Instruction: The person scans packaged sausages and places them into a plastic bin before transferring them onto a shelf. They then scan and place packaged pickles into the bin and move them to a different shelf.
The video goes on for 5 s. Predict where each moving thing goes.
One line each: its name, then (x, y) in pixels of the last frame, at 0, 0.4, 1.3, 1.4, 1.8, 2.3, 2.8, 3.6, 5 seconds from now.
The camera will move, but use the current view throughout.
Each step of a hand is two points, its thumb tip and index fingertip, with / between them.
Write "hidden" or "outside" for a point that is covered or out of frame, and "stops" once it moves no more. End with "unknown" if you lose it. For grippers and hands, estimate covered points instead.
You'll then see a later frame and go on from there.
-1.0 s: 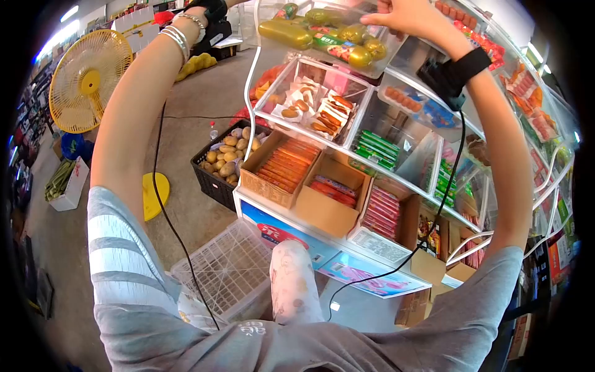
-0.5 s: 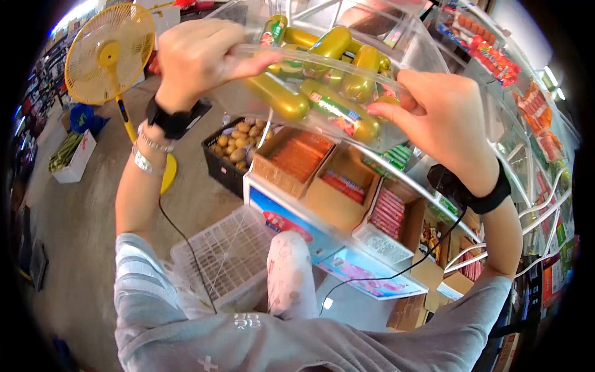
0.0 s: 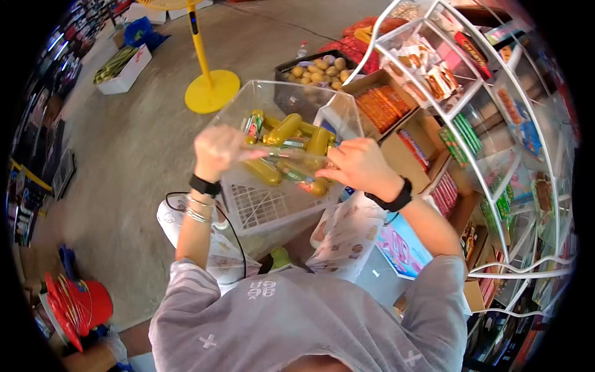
clear plastic bin of sausages: (286, 139) (277, 176) (274, 182) stops
gold-wrapped sausage with green label: hidden (287, 160) (277, 160) (277, 160) (277, 160) (268, 156) (277, 151) (281, 144) (300, 147)
left hand: (265, 145)/(238, 144) (264, 215)/(254, 213) (252, 169)/(248, 171) (249, 173)/(245, 169) (264, 207)/(264, 203) (261, 210)/(263, 203) (273, 158)/(280, 167) (286, 161)/(283, 156) (298, 164)/(302, 168)
right hand: (324, 173)/(343, 158) (305, 216)/(307, 211) (299, 159)/(304, 158) (293, 153)/(289, 150) (280, 180)/(274, 178) (265, 160)/(269, 158) (276, 133)/(274, 139) (277, 126)/(277, 131) (310, 133)/(305, 139)

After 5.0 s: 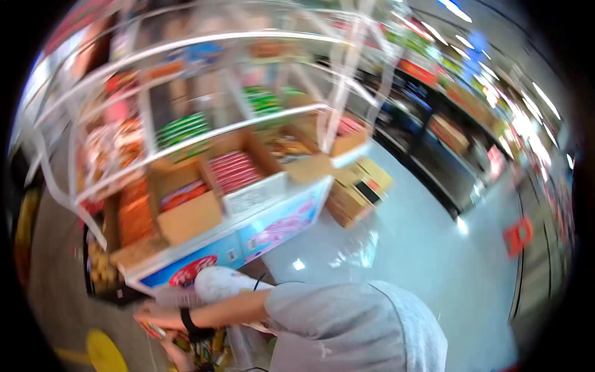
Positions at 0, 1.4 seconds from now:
left hand: (172, 332)/(177, 328) (213, 332)/(202, 334)
right hand: (141, 319)/(146, 325) (362, 195)/(367, 189)

